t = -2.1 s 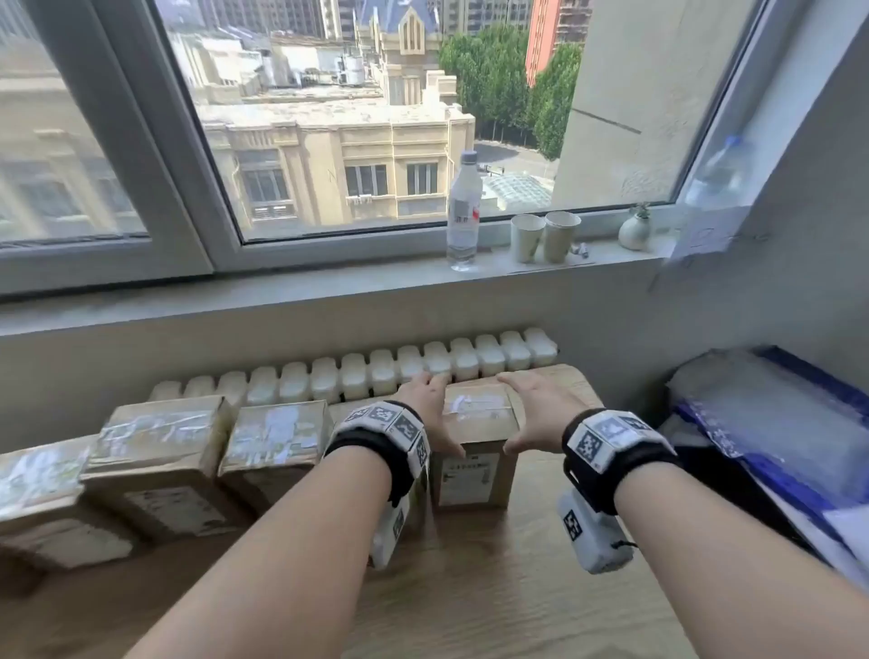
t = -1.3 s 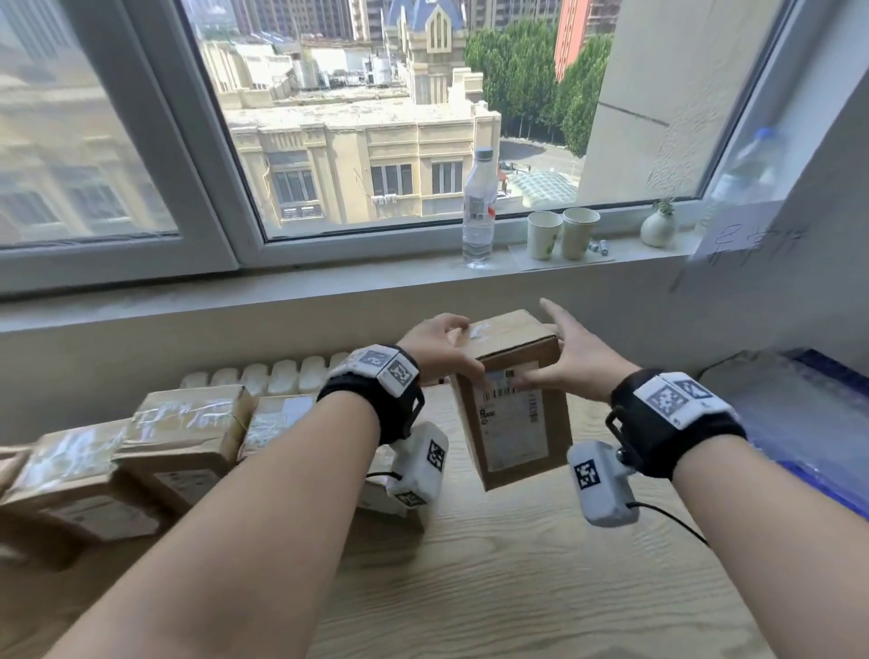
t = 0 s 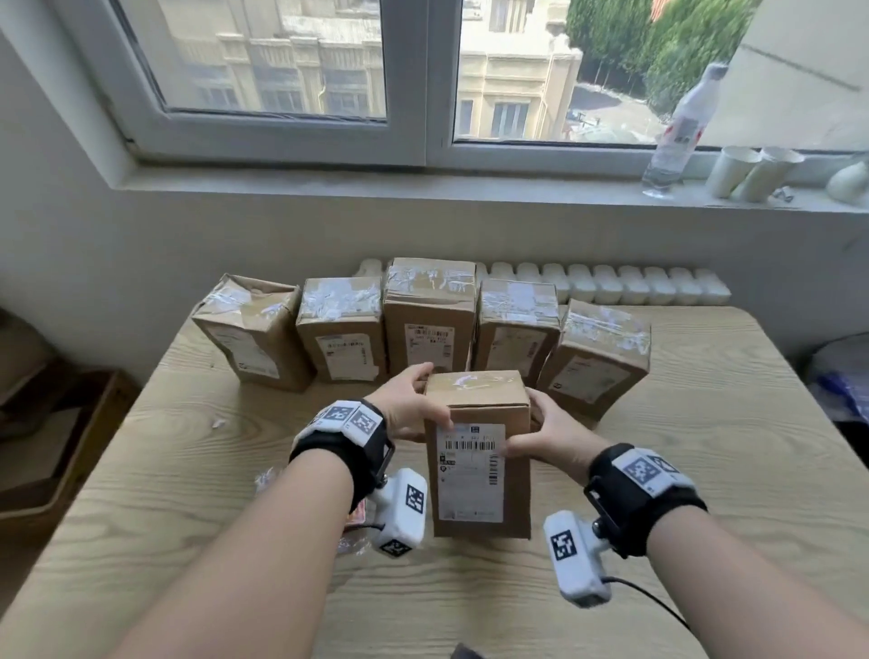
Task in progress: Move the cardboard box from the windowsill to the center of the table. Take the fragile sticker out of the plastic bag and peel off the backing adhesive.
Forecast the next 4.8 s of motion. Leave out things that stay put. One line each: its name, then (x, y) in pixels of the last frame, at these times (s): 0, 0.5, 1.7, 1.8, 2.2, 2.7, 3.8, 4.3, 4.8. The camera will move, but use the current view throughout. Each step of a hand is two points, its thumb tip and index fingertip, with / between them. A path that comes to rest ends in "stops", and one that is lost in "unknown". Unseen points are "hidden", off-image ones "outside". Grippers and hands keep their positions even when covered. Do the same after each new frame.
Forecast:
tall brown cardboard box with white label: (479, 452) (492, 427) (501, 418) stops
clear plastic bag of fragile stickers: (353, 523) (353, 523) (321, 493) (324, 490) (328, 453) (314, 449) (205, 410) (300, 379) (290, 421)
left hand: (450, 427)/(436, 366) (472, 442)/(456, 353) (294, 497)/(256, 453) (302, 493)/(260, 452) (286, 482)/(282, 451) (284, 402)/(284, 421) (267, 445)/(242, 418) (278, 410)/(278, 406) (282, 426)/(285, 423)
right hand: (498, 458)/(512, 394) (497, 407)/(517, 367) (353, 493)/(374, 471) (352, 493)/(373, 469) (372, 433)/(363, 432) (359, 436)/(353, 433) (279, 313)/(274, 314) (365, 338)/(356, 339) (331, 431)/(324, 437)

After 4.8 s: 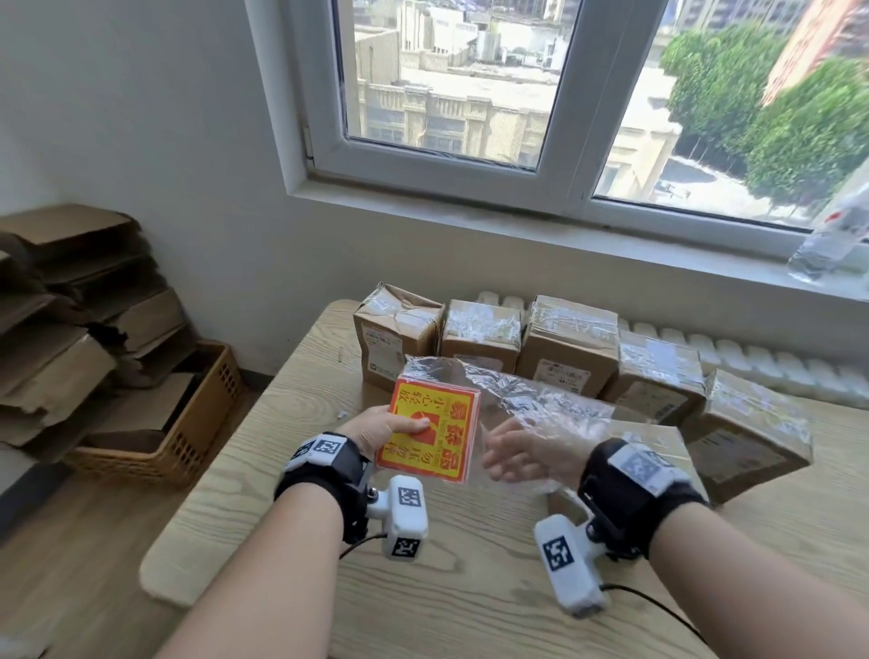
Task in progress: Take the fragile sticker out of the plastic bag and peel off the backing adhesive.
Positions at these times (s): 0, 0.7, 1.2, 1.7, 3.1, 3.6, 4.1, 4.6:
clear plastic bag of fragile stickers: (455, 425) (443, 439) (414, 433) (387, 482) (399, 506) stops
yellow and red fragile sticker: hidden hidden (454, 430) (500, 440) (545, 453) (547, 445) (545, 453) (516, 438)
left hand: (429, 430)/(431, 427) (432, 441)/(432, 432) (398, 421)/(404, 426) (348, 476)/(345, 484) (503, 397)/(508, 406) (509, 392)/(515, 397) (507, 395)/(511, 399) (501, 425)/(525, 398)
right hand: (489, 444)/(483, 449) (465, 436)/(478, 415) (492, 430)/(487, 428) (518, 409)/(509, 410) (518, 406)/(518, 408) (518, 405)/(530, 386) (519, 405)/(519, 400) (530, 402)/(532, 399)

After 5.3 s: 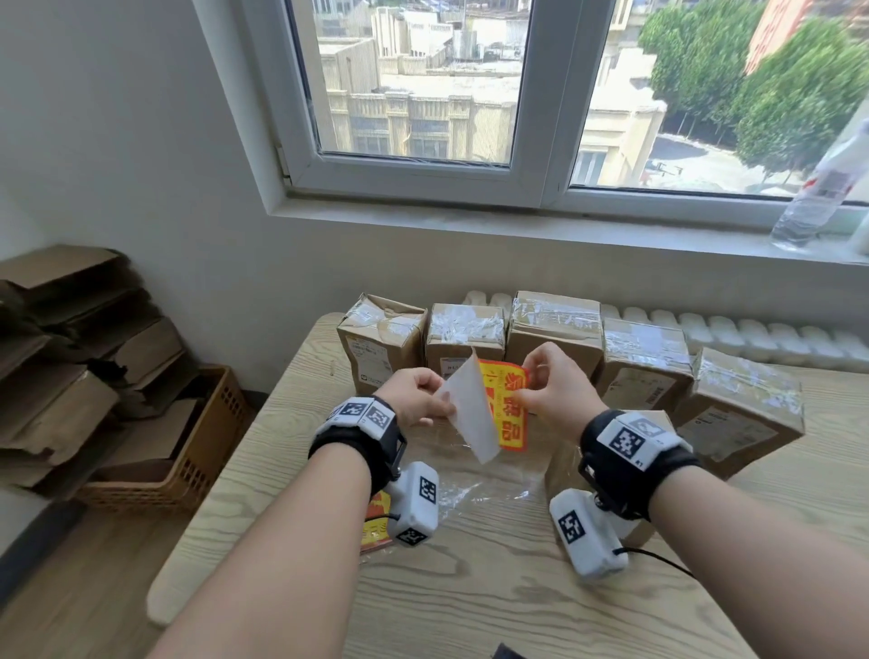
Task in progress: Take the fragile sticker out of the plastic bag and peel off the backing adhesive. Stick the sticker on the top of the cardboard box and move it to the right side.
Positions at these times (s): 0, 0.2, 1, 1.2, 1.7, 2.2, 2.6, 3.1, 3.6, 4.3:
tall brown cardboard box with white label: (584, 469) (584, 469) (584, 469) (584, 469) (584, 469) (584, 469) (584, 469) (584, 469) (584, 469) (640, 491)
yellow and red fragile sticker: (504, 404) (503, 406) (496, 418) (515, 408) (604, 383) (635, 425) (632, 441) (629, 441) (630, 439) (657, 443)
white backing paper: (470, 406) (436, 425) (378, 446) stops
left hand: (452, 411)/(449, 398) (406, 424)/(409, 403) (421, 387)/(423, 381) (497, 382)/(493, 381) (571, 378)/(565, 375) (596, 435)/(592, 419) (603, 451)/(604, 423) (603, 450)/(599, 418) (645, 480)/(612, 400) (624, 450)/(598, 436)
right hand: (515, 393)/(522, 372) (515, 399)/(512, 351) (508, 396)/(501, 383) (525, 385)/(519, 370) (647, 386)/(667, 373) (673, 438)/(674, 421) (670, 452)/(656, 426) (670, 449)/(653, 423) (643, 475)/(640, 398) (684, 446)/(686, 437)

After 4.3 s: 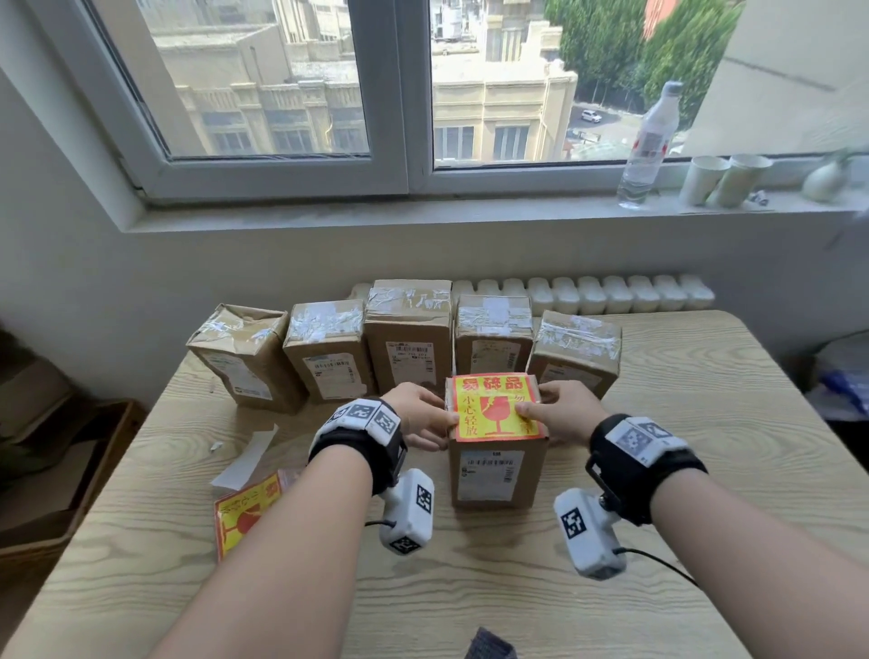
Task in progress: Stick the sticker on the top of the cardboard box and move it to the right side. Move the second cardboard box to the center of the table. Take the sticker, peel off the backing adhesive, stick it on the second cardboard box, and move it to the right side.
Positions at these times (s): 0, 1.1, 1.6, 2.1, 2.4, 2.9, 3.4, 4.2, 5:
tall brown cardboard box with white label: (497, 451) (683, 386) (654, 379) (661, 371) stops
short cardboard box with wrinkled tape: (576, 353) (576, 353) (576, 353) (576, 353) (588, 350) (587, 370) (534, 411) (469, 434) (469, 434)
yellow and red fragile sticker: (496, 406) (712, 349) (679, 337) (692, 324) stops
left hand: (459, 418)/(447, 408) (694, 344)/(670, 336) (667, 334)/(657, 325) (565, 294)/(577, 298) (542, 321)/(547, 326) (547, 353)/(549, 345) (494, 373)/(482, 367) (391, 403)/(392, 400) (245, 514)/(218, 513)
right hand: (514, 405)/(523, 396) (755, 345)/(767, 339) (725, 338)/(724, 323) (668, 293)/(657, 277) (606, 343)/(610, 311) (601, 403)/(609, 327) (558, 426)/(557, 353) (414, 375)/(427, 340) (353, 477)/(347, 483)

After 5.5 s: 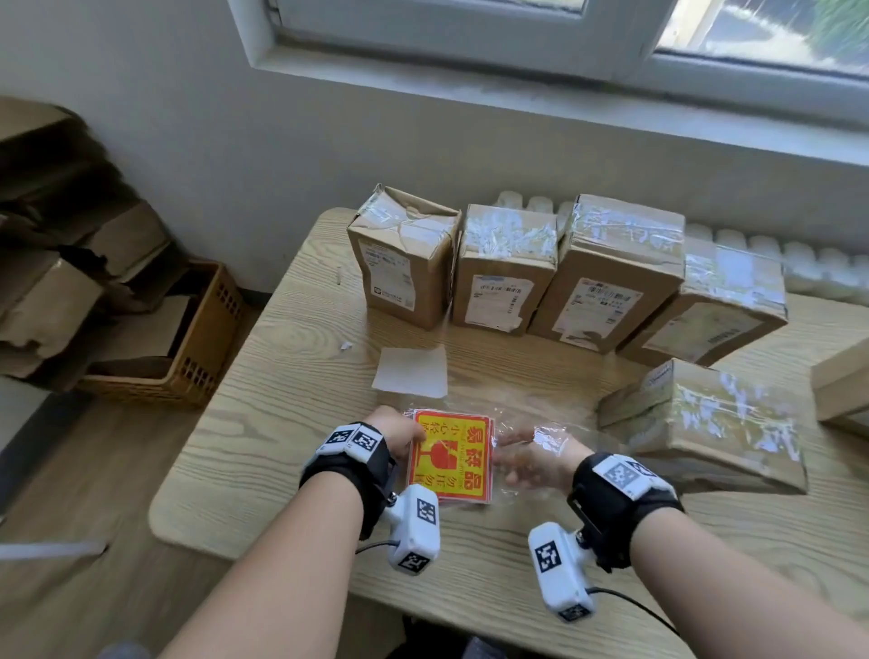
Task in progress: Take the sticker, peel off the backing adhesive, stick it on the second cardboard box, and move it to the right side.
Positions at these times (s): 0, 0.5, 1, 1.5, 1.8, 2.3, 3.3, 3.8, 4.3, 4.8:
clear plastic bag of fragile stickers: (459, 455) (480, 444) (478, 440) (480, 441) (483, 439) (455, 434) (432, 479) stops
yellow and red fragile sticker: hidden hidden hidden hidden hidden (487, 426) (567, 392) (574, 384) (577, 383) (584, 386)
left hand: (427, 438)/(417, 441) (450, 432)/(448, 431) (460, 430)/(448, 427) (458, 427)/(448, 424) (458, 427)/(455, 423) (439, 411)/(441, 411) (431, 362)/(427, 347) (528, 339)/(524, 341) (523, 339)/(525, 345) (528, 340)/(537, 353)
right hand: (503, 468)/(498, 455) (503, 443)/(513, 450) (498, 432)/(500, 446) (494, 429)/(497, 441) (501, 436)/(519, 418) (517, 425)/(515, 425) (561, 339)/(557, 347) (549, 334)/(543, 336) (552, 336)/(544, 337) (557, 334)/(549, 333)

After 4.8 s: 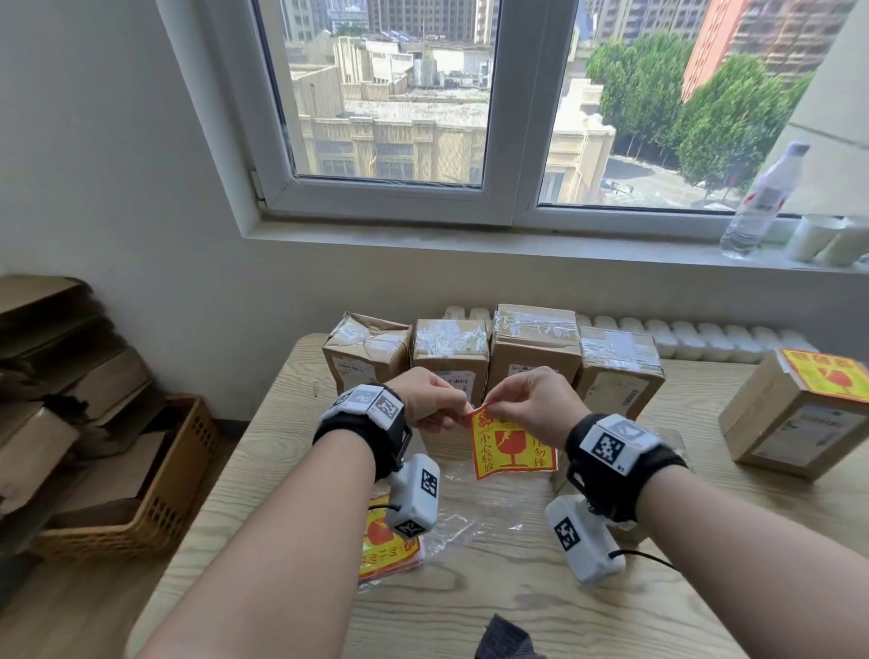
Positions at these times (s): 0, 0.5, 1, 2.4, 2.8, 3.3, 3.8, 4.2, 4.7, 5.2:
yellow and red fragile sticker: (513, 442) (498, 418) (487, 419) (502, 444) (495, 435) (506, 413) (494, 430) (515, 425) (519, 434) (565, 393)
white backing paper: hidden hidden hidden hidden hidden (492, 408) (456, 411) (404, 427) (414, 450) hidden
left hand: (466, 412)/(472, 419) (476, 386)/(479, 389) (491, 393)/(497, 392) (508, 406)/(511, 411) (508, 408)/(508, 409) (479, 389)/(482, 387) (458, 419)/(460, 413) (375, 441)/(375, 444) (424, 431)/(413, 413) (532, 388)/(527, 385)
right hand: (487, 405)/(481, 405) (485, 397)/(489, 371) (488, 396)/(495, 396) (515, 405)/(509, 410) (508, 400)/(509, 404) (539, 408)/(529, 397) (529, 419)/(526, 412) (534, 411)/(530, 382) (523, 416)/(530, 370) (588, 399)/(606, 363)

